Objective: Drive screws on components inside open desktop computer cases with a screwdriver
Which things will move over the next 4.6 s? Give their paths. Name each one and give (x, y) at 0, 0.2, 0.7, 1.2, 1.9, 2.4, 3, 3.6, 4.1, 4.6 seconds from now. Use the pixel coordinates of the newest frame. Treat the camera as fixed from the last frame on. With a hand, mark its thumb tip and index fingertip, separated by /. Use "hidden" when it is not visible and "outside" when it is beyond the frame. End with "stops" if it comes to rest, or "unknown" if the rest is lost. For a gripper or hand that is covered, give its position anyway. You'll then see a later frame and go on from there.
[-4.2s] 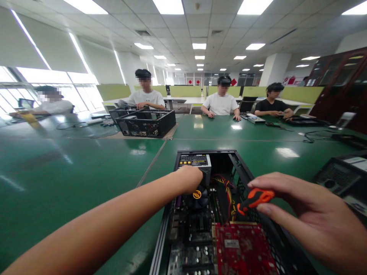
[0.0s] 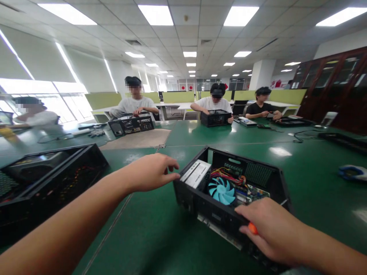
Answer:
orange and black screwdriver: (254, 227) (288, 226) (274, 220) (247, 235) (234, 242) hidden hidden (195, 243) hidden hidden
black computer case with teal fan: (232, 197) (219, 221) (218, 225) (218, 225) (218, 225) (218, 225) (218, 225) (218, 225) (218, 225) (213, 209)
left hand: (179, 176)/(178, 173) (199, 234)/(208, 207) (199, 250)/(233, 207) (211, 209)/(217, 214) (204, 204)/(216, 201) (182, 211)/(191, 198) (172, 199)/(179, 184) (172, 199)/(179, 184) (245, 265)/(250, 234) outside
right hand: (245, 231)/(242, 228) outside (268, 234)/(256, 216) (257, 239)/(238, 229) (241, 249)/(228, 249) unknown

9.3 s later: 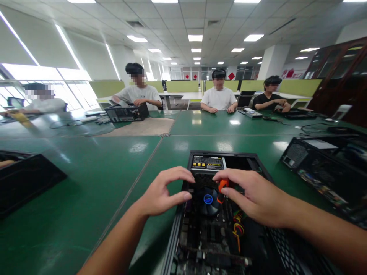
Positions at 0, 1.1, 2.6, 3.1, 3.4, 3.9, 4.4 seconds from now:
orange and black screwdriver: (222, 187) (201, 187) hidden (246, 163) (238, 173) (224, 191) (232, 203)
black computer case with drive cage: (328, 174) (328, 174) hidden (251, 148) (252, 149) (256, 169) (232, 201)
black computer case with black fan: (235, 218) (235, 218) (84, 179) (59, 171) stops
left hand: (194, 194)/(198, 185) (179, 202)/(192, 196) (72, 183)/(73, 190) (182, 181)/(182, 182) (201, 184)/(200, 186) (186, 177)/(187, 178) (198, 202)/(201, 199)
right hand: (224, 189)/(213, 183) (203, 189)/(191, 186) unknown

